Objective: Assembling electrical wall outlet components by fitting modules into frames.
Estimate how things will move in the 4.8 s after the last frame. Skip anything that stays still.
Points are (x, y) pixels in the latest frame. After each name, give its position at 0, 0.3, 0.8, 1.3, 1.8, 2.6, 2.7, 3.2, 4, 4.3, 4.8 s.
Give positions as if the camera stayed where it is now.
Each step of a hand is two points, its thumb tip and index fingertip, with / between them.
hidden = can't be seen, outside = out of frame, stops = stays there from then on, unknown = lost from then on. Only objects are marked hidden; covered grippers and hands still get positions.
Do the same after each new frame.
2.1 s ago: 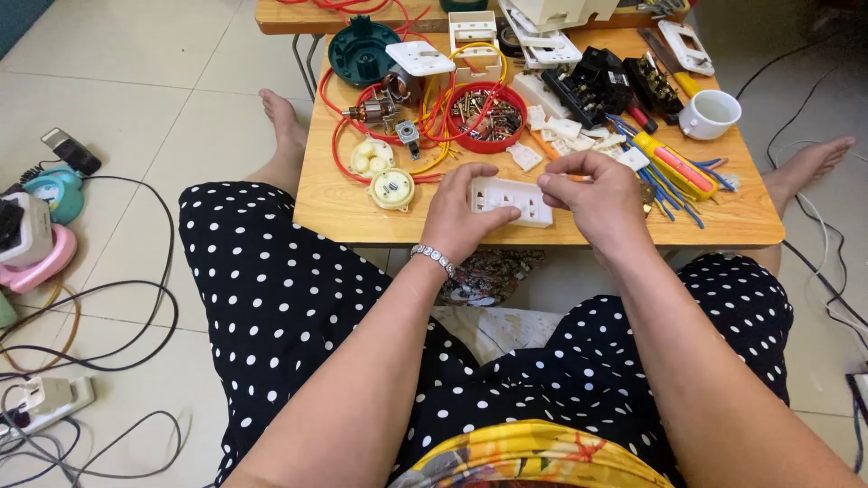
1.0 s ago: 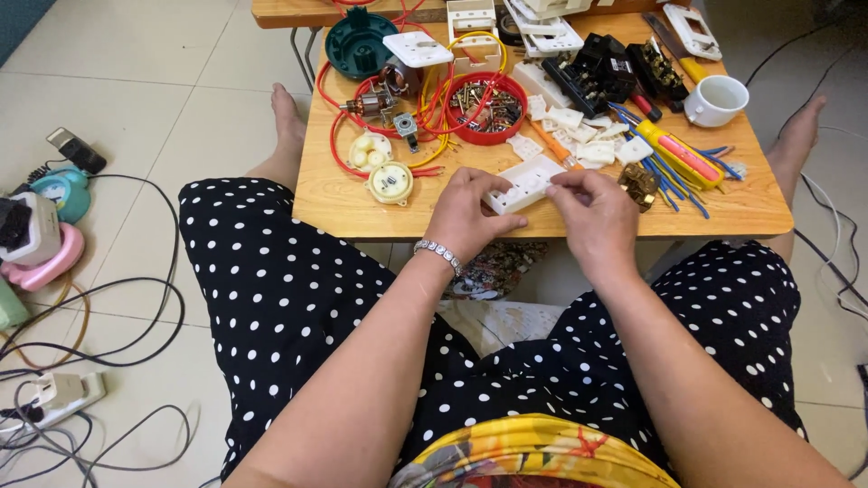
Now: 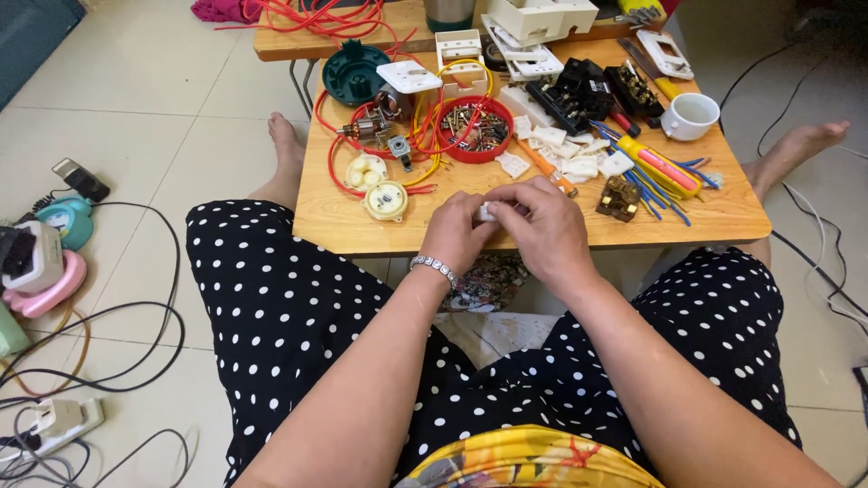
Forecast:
white three-outlet socket cover: (488, 211) (509, 202) (512, 201) (510, 200) (510, 198) (506, 197) (496, 199) (518, 191) (511, 197) stops
small white cotton wad: (486, 209) (528, 191) (545, 185) (543, 182) (543, 182) (525, 186) (503, 193) (560, 171) (549, 171) stops
left hand: (497, 225)/(489, 212) (500, 223)/(491, 211) (502, 222)/(491, 211) (502, 221)/(490, 210) (503, 221)/(490, 209) (503, 218)/(488, 210) (502, 217)/(488, 209) (504, 216)/(487, 210) (509, 222)/(489, 168) (506, 223)/(486, 174) (507, 224)/(485, 177)
right hand: (494, 210)/(490, 199) (533, 191)/(532, 184) (546, 190)/(547, 181) (543, 188)/(545, 180) (542, 187)/(544, 180) (529, 188)/(527, 183) (507, 192)/(507, 185) (563, 173)/(565, 167) (551, 180)/(556, 176) stops

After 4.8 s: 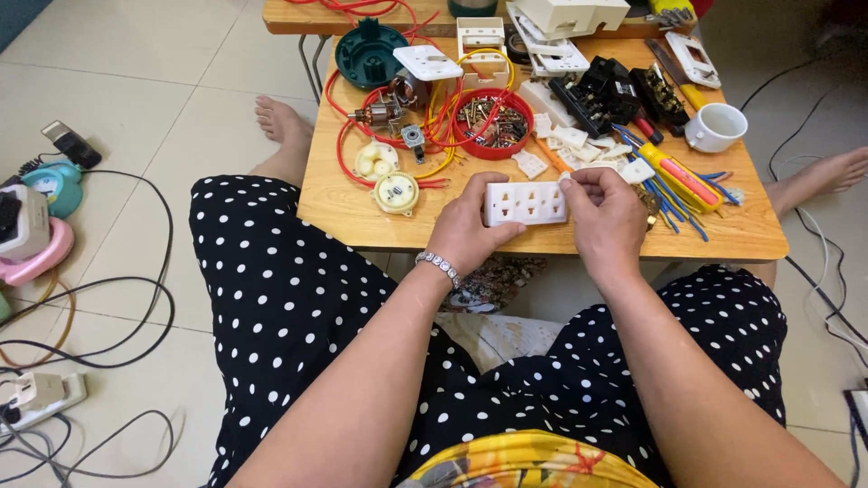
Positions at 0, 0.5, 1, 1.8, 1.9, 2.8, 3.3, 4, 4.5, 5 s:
white three-outlet socket cover: (526, 203) (524, 202) (511, 203) (515, 201) (518, 200) (519, 197) (523, 196) (518, 192) (506, 199) (500, 197)
small white cotton wad: (564, 178) (563, 176) (518, 183) (530, 185) (540, 179) hidden hidden (525, 213) (512, 180) (493, 196)
right hand: (565, 188)/(570, 184) (563, 187)/(568, 183) (522, 191)/(528, 186) (531, 190)/(538, 189) (544, 186)/(549, 184) (543, 216)/(548, 215) (564, 183)/(567, 185) (527, 218)/(533, 218) (518, 187)/(523, 187) (500, 206)/(504, 206)

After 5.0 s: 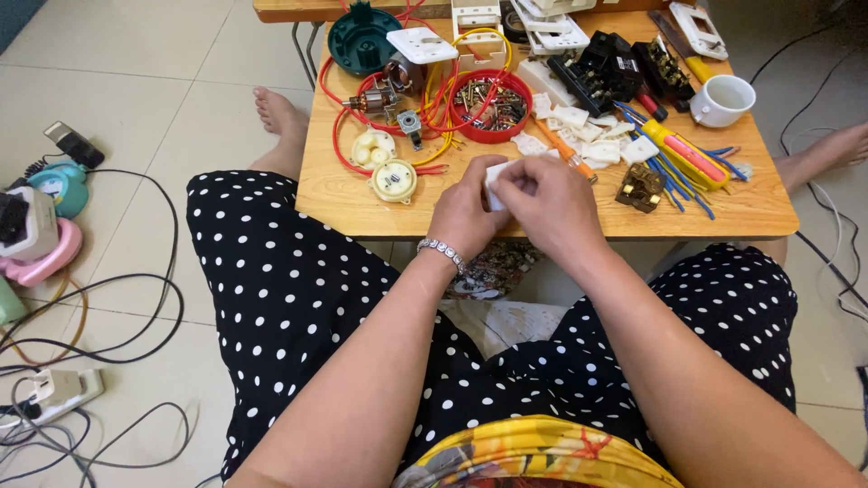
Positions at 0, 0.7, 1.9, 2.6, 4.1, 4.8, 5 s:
white three-outlet socket cover: (500, 182) (520, 172) (413, 115) (408, 127) stops
black socket base with brass contacts: (579, 83) (579, 83) (579, 83) (579, 83) (533, 155) (515, 194) (519, 196)
small white cotton wad: (492, 180) hidden (539, 181) (592, 151) (583, 155) (531, 198) (545, 189)
left hand: (513, 210)/(503, 162) (519, 204)/(500, 155) (440, 129)/(386, 113) (569, 138)/(565, 105) (506, 161)/(509, 143) (516, 235)/(490, 188) (521, 235)/(497, 189)
right hand: (500, 190)/(505, 190) (535, 196)/(535, 196) (544, 189)/(549, 189) (598, 156)/(596, 163) (589, 157)/(589, 162) (531, 205)/(535, 204) (552, 193)/(552, 193)

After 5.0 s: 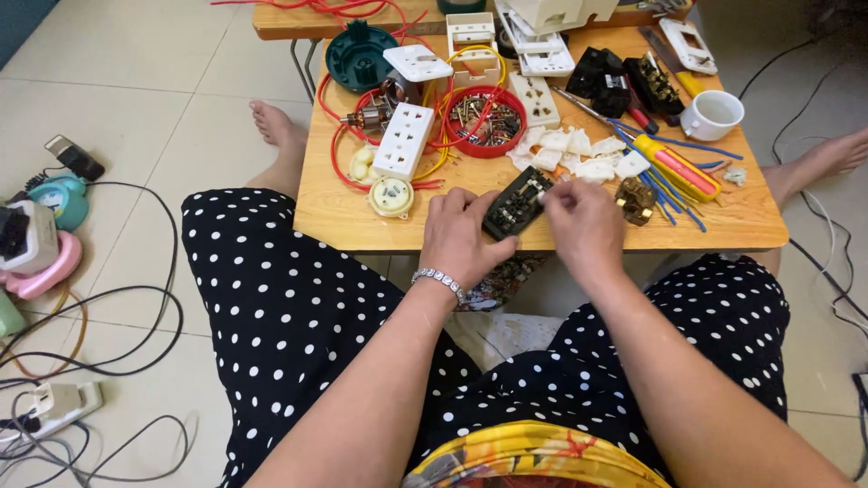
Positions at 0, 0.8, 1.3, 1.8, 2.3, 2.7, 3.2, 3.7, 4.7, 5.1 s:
black socket base with brass contacts: (517, 203) (527, 203) (533, 200) (533, 200) (538, 197) (541, 189) (542, 175) (541, 172) (534, 182) (522, 165)
small white cotton wad: (542, 197) (546, 201) (550, 201) (551, 202) (555, 199) (555, 194) (557, 190) (529, 195) (527, 198) (554, 150)
left hand: (519, 243)/(494, 197) (517, 235)/(505, 180) (516, 234)/(503, 179) (513, 233)/(501, 181) (518, 232)/(504, 185) (522, 224)/(503, 177) (523, 210)/(502, 173) (523, 206)/(499, 171) (515, 217)/(497, 171) (508, 196)/(490, 142)
right hand: (550, 201)/(550, 201) (546, 208)/(548, 196) (553, 207)/(554, 202) (556, 208)/(559, 203) (557, 208)/(560, 202) (557, 202)/(562, 198) (559, 198)/(565, 197) (532, 206)/(537, 203) (531, 204)/(537, 199) (560, 157)/(567, 154)

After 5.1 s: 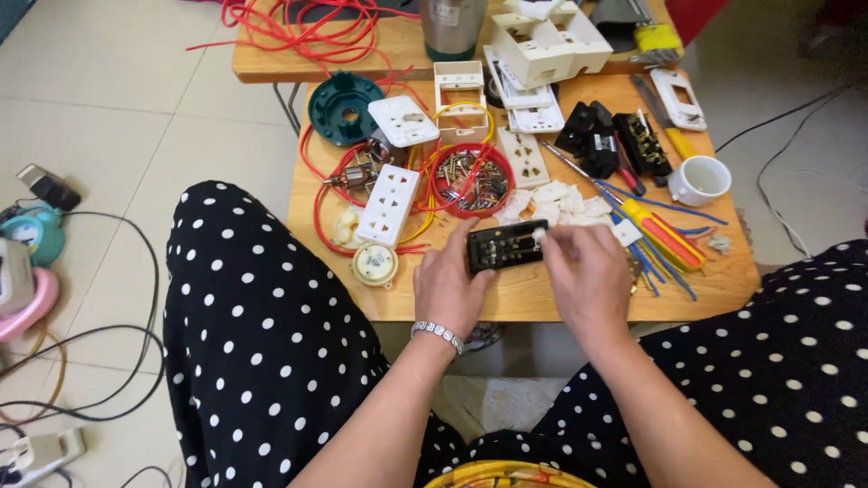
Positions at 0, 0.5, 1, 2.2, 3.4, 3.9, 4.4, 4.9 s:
black socket base with brass contacts: (507, 247) (488, 255) (488, 254) (516, 254) (513, 240) (509, 238) (494, 238) (499, 253)
small white cotton wad: (538, 235) (482, 236) (490, 232) (548, 225) (530, 207) (542, 205) (521, 226) (518, 238)
left hand: (493, 276)/(476, 221) (497, 278)/(486, 229) (492, 275)/(490, 229) (519, 282)/(498, 241) (530, 246)/(507, 223) (525, 243)/(501, 197) (491, 228)/(475, 201) (492, 236)/(480, 208)
right hand: (544, 242)/(551, 239) (490, 240)/(495, 238) (498, 240)/(502, 238) (554, 232)/(557, 224) (542, 218)/(535, 209) (554, 216)/(549, 208) (526, 236)/(527, 230) (526, 250)/(524, 243)

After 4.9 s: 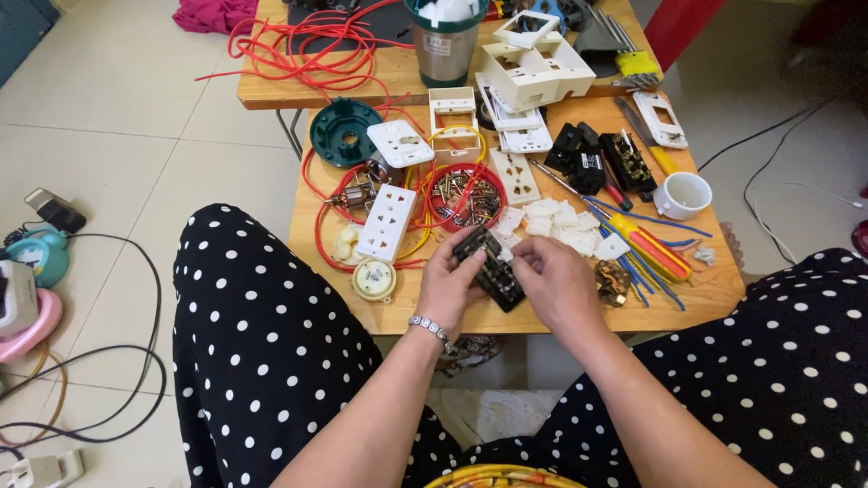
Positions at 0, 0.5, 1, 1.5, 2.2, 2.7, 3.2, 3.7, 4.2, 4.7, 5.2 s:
black socket base with brass contacts: (490, 268) (495, 271) (500, 278) (497, 276) (469, 251) (479, 257) (484, 260) (496, 265) (500, 265) stops
small white cotton wad: (507, 253) (504, 247) (499, 242) (494, 245) (507, 259) (520, 257) (526, 259) (536, 269) (538, 269) (542, 265) (541, 273)
left hand: (483, 252)/(472, 226) (488, 254)/(478, 228) (492, 257)/(481, 235) (487, 253)/(478, 231) (458, 232)/(449, 213) (463, 241)/(444, 218) (472, 246)/(453, 215) (501, 271)/(467, 227) (508, 284)/(471, 237) (505, 293)/(478, 245) (511, 294)/(479, 252)
right hand: (515, 265)/(513, 258) (514, 258)/(515, 248) (506, 254)/(503, 240) (499, 252)/(498, 242) (518, 269)/(513, 263) (525, 267)/(523, 259) (532, 269)/(530, 258) (539, 277)/(539, 268) (546, 285)/(540, 267) (548, 275)/(538, 262) (546, 283)/(546, 274)

